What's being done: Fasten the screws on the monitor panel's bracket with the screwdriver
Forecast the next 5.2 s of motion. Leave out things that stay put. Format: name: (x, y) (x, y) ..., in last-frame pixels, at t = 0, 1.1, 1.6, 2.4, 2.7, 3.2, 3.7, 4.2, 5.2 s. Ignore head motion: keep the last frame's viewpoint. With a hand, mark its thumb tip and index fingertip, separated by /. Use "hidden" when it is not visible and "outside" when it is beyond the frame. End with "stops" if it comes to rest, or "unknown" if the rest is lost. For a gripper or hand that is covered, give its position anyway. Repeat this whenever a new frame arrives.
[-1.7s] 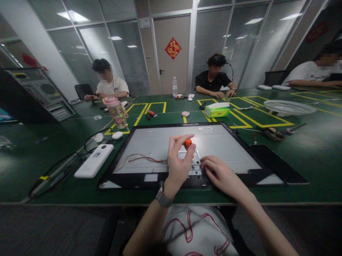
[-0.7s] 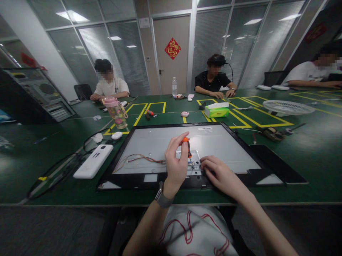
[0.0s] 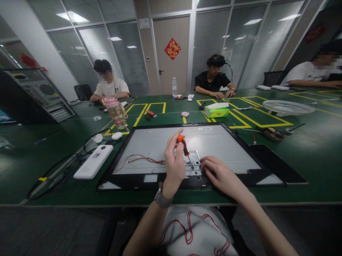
orange and black screwdriver: (185, 149) (163, 153) (163, 155) (164, 155) (163, 154) (158, 156) (159, 155) (158, 155) (161, 155)
left hand: (181, 141)/(184, 132) (160, 146)/(150, 139) (161, 148)/(152, 142) (163, 151)/(156, 144) (161, 150)/(155, 143) (156, 149)/(149, 142) (156, 150)/(147, 144) (156, 151)/(147, 145) (160, 151)/(153, 144)
right hand: (207, 168)/(201, 172) (207, 168)/(201, 172) (206, 168)/(201, 172) (197, 163)/(189, 166) unknown

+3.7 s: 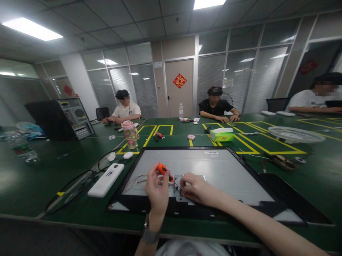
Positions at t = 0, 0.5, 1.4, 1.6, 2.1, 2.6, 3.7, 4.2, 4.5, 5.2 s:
orange and black screwdriver: (169, 176) (168, 176) (171, 176) (171, 176) (171, 175) (176, 172) (173, 174) stops
left hand: (167, 171)/(159, 164) (167, 172)/(159, 165) (170, 172)/(164, 165) (170, 171)/(165, 164) (170, 171)/(164, 163) (176, 169)/(174, 161) (169, 164)/(174, 162) (169, 165)/(174, 164) (166, 165)/(173, 162) (170, 165)/(173, 163)
right hand: (184, 192)/(183, 197) (184, 192)/(183, 196) (185, 194)/(182, 189) (185, 194)/(181, 189) (184, 194)/(180, 191) (184, 194)/(180, 191) (211, 193)/(208, 186) (211, 192)/(208, 186) (212, 194)/(207, 192) (211, 191)/(207, 190)

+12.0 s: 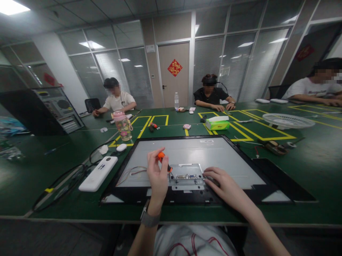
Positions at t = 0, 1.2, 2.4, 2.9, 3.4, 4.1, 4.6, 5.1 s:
left hand: (164, 155)/(164, 149) (162, 157)/(165, 153) (161, 156)/(164, 151) (165, 156)/(164, 153) (157, 158)/(163, 153) (160, 156)/(163, 151) (160, 157)/(165, 151) (165, 157)/(166, 152)

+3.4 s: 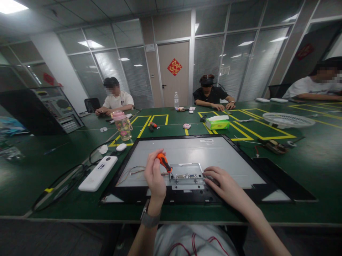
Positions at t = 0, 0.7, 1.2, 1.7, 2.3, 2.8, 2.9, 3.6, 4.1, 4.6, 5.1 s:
left hand: (156, 158)/(163, 152) (160, 155)/(163, 151) (159, 157)/(165, 151) (165, 157)/(166, 152) (160, 156)/(164, 150) (163, 157)/(165, 151) (165, 157)/(167, 152) (165, 158)/(167, 152) (164, 157)/(166, 150) (159, 157)/(164, 150) (163, 158)/(165, 151)

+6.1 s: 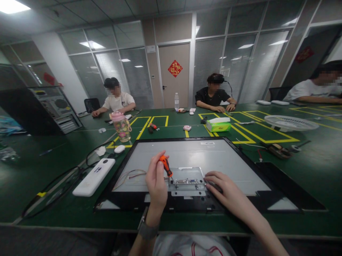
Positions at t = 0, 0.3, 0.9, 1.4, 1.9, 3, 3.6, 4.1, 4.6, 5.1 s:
left hand: (161, 161)/(165, 154) (160, 161)/(164, 154) (160, 161)/(165, 154) (165, 161)/(166, 155) (160, 161)/(165, 153) (172, 156)/(181, 152) (168, 154)/(172, 149) (164, 154)/(167, 148) (166, 157)/(165, 149) (166, 155)/(170, 149)

